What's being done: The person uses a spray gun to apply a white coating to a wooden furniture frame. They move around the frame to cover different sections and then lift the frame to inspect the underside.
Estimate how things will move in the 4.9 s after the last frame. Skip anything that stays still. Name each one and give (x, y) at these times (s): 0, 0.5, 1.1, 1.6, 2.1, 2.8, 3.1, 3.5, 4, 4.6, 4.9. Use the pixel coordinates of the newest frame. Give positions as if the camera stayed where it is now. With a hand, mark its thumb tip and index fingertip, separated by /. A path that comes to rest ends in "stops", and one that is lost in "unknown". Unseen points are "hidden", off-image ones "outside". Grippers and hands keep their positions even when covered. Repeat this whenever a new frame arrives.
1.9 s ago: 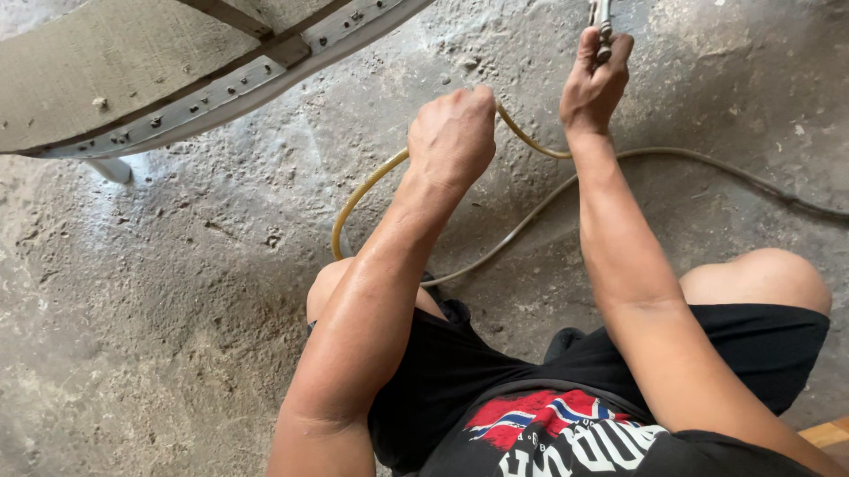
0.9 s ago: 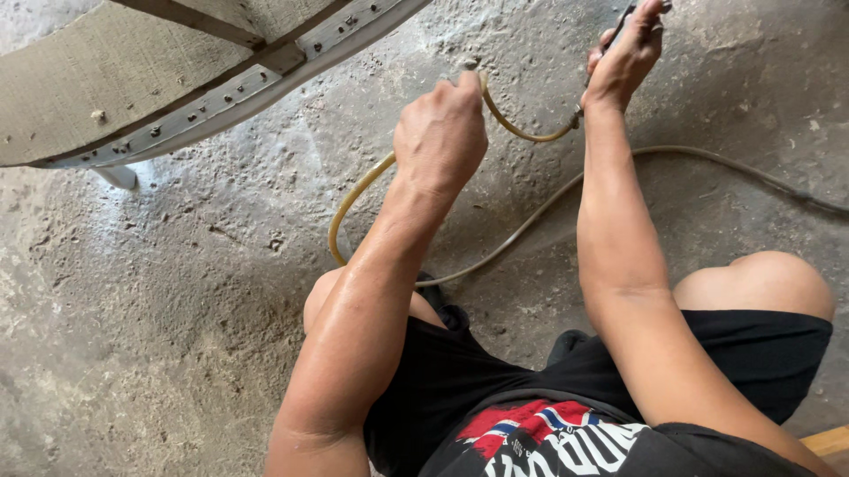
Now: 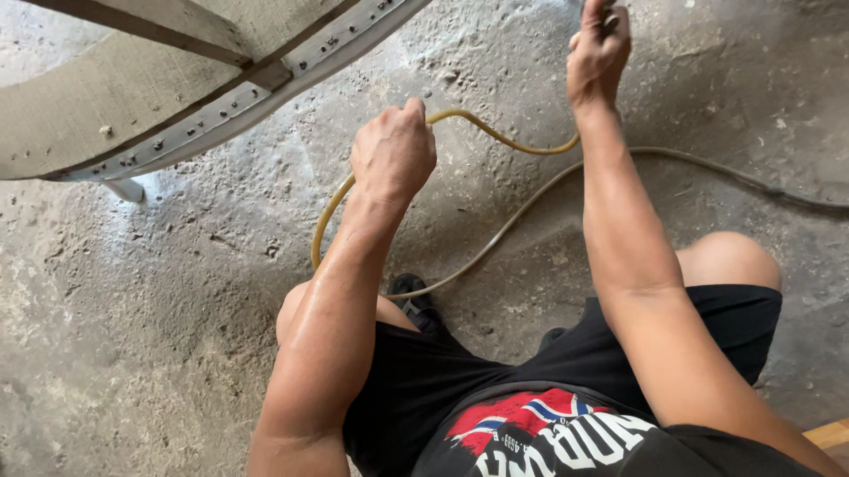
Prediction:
metal spray gun with paint cup: (608, 11) (515, 39) (568, 5) (477, 57) (477, 59) (365, 131) (433, 93) (344, 142) (508, 38) outside outside
long yellowish air hose: (470, 117) (470, 144) (472, 129) (446, 155) (426, 172) (366, 220) (381, 203) (365, 224) (453, 148) (496, 119) (524, 89)
left hand: (424, 123)/(413, 127) (428, 130)/(424, 130) (420, 131)/(410, 132) (408, 138)/(405, 141) (375, 162)/(373, 160) (324, 233)/(321, 226) (328, 227)/(327, 219) (324, 219)/(325, 214) (394, 168)/(399, 165) (421, 136)/(423, 134) (442, 126)/(447, 103)
right hand: (602, 6)/(583, 24) (521, 65)/(522, 77) (571, 21)/(561, 36) (491, 94)/(490, 104) (482, 90)/(484, 101) (383, 165)/(391, 163) (426, 136)/(433, 140) (362, 174)/(376, 167) (510, 68)/(523, 76) (639, 1)/(620, 17) outside

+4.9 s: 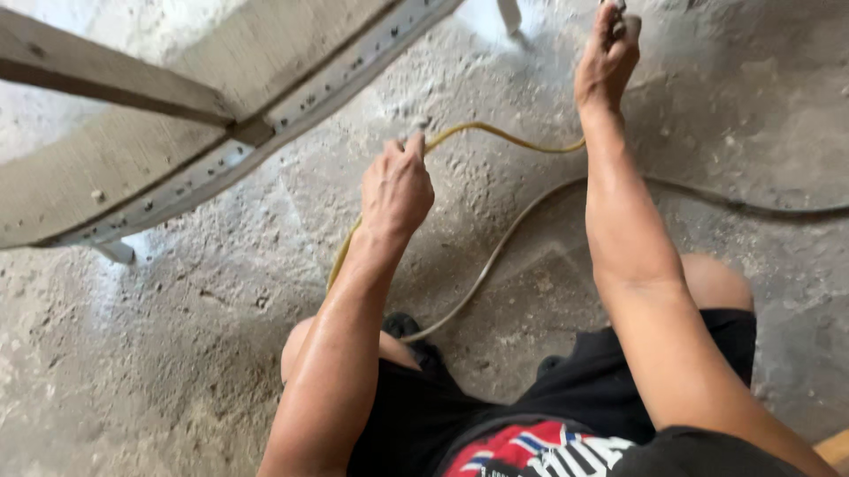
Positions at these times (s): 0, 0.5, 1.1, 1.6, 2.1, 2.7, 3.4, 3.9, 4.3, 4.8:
metal spray gun with paint cup: (617, 19) (639, 45) outside hidden hidden hidden hidden hidden hidden hidden
long yellowish air hose: (483, 127) (503, 155) (486, 223) hidden hidden hidden hidden hidden hidden hidden
left hand: (413, 165)/(415, 145) (443, 151)/(440, 149) (368, 214)/(373, 191) unknown
right hand: (613, 14)/(604, 33) (613, 92)/(597, 115) (795, 274)/(729, 240) unknown

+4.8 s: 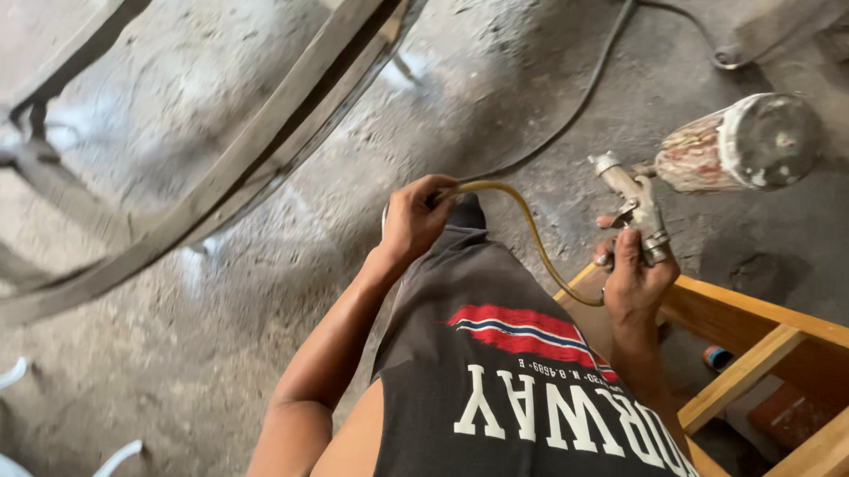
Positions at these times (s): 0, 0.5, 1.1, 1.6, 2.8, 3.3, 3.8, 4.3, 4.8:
metal spray gun with paint cup: (666, 179) outside outside outside outside outside outside outside outside
long yellowish air hose: (515, 193) outside outside outside outside outside outside outside outside
left hand: (456, 197)/(454, 182) outside outside outside outside outside unknown
right hand: (632, 229)/(623, 218) outside outside outside outside outside outside outside outside

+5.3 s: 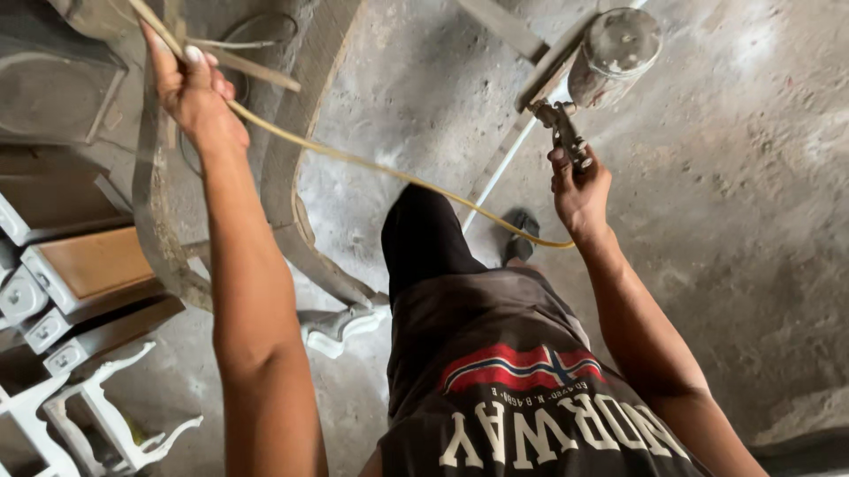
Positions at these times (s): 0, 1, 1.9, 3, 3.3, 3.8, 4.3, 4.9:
metal spray gun with paint cup: (581, 101) outside outside outside outside outside outside outside
long yellowish air hose: (358, 162) outside outside outside outside outside outside outside
left hand: (194, 51)/(146, 24) outside outside outside outside outside outside outside
right hand: (556, 148)/(554, 153) outside outside outside outside outside outside outside

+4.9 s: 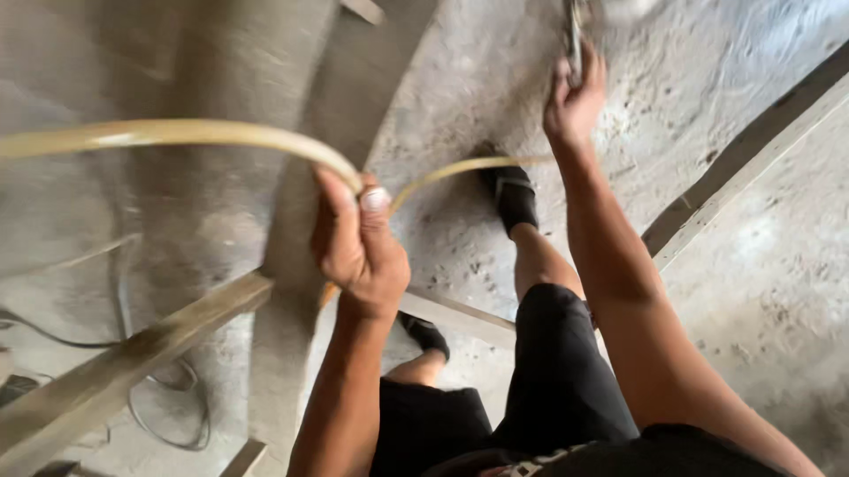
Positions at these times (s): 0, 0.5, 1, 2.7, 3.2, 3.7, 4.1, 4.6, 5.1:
metal spray gun with paint cup: (581, 27) hidden hidden outside outside outside outside outside outside
long yellowish air hose: (427, 179) (449, 24) (457, 65) hidden hidden outside outside outside outside
left hand: (382, 194)/(338, 156) (405, 108)/(362, 51) (373, 136)/(311, 99) unknown

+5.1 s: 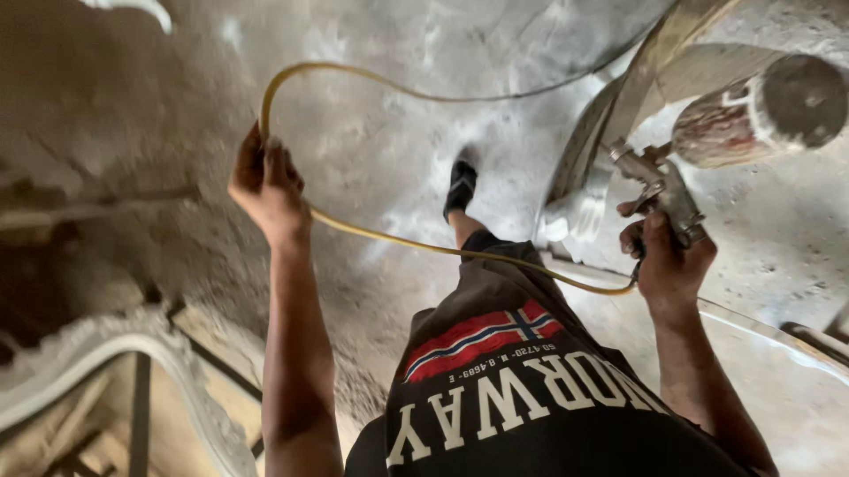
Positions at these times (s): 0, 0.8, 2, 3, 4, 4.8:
metal spray gun with paint cup: (690, 159) outside outside outside outside outside
long yellowish air hose: (405, 241) outside outside outside outside outside
left hand: (269, 139)/(267, 122) outside outside outside outside outside
right hand: (656, 209)/(659, 181) outside outside outside outside outside

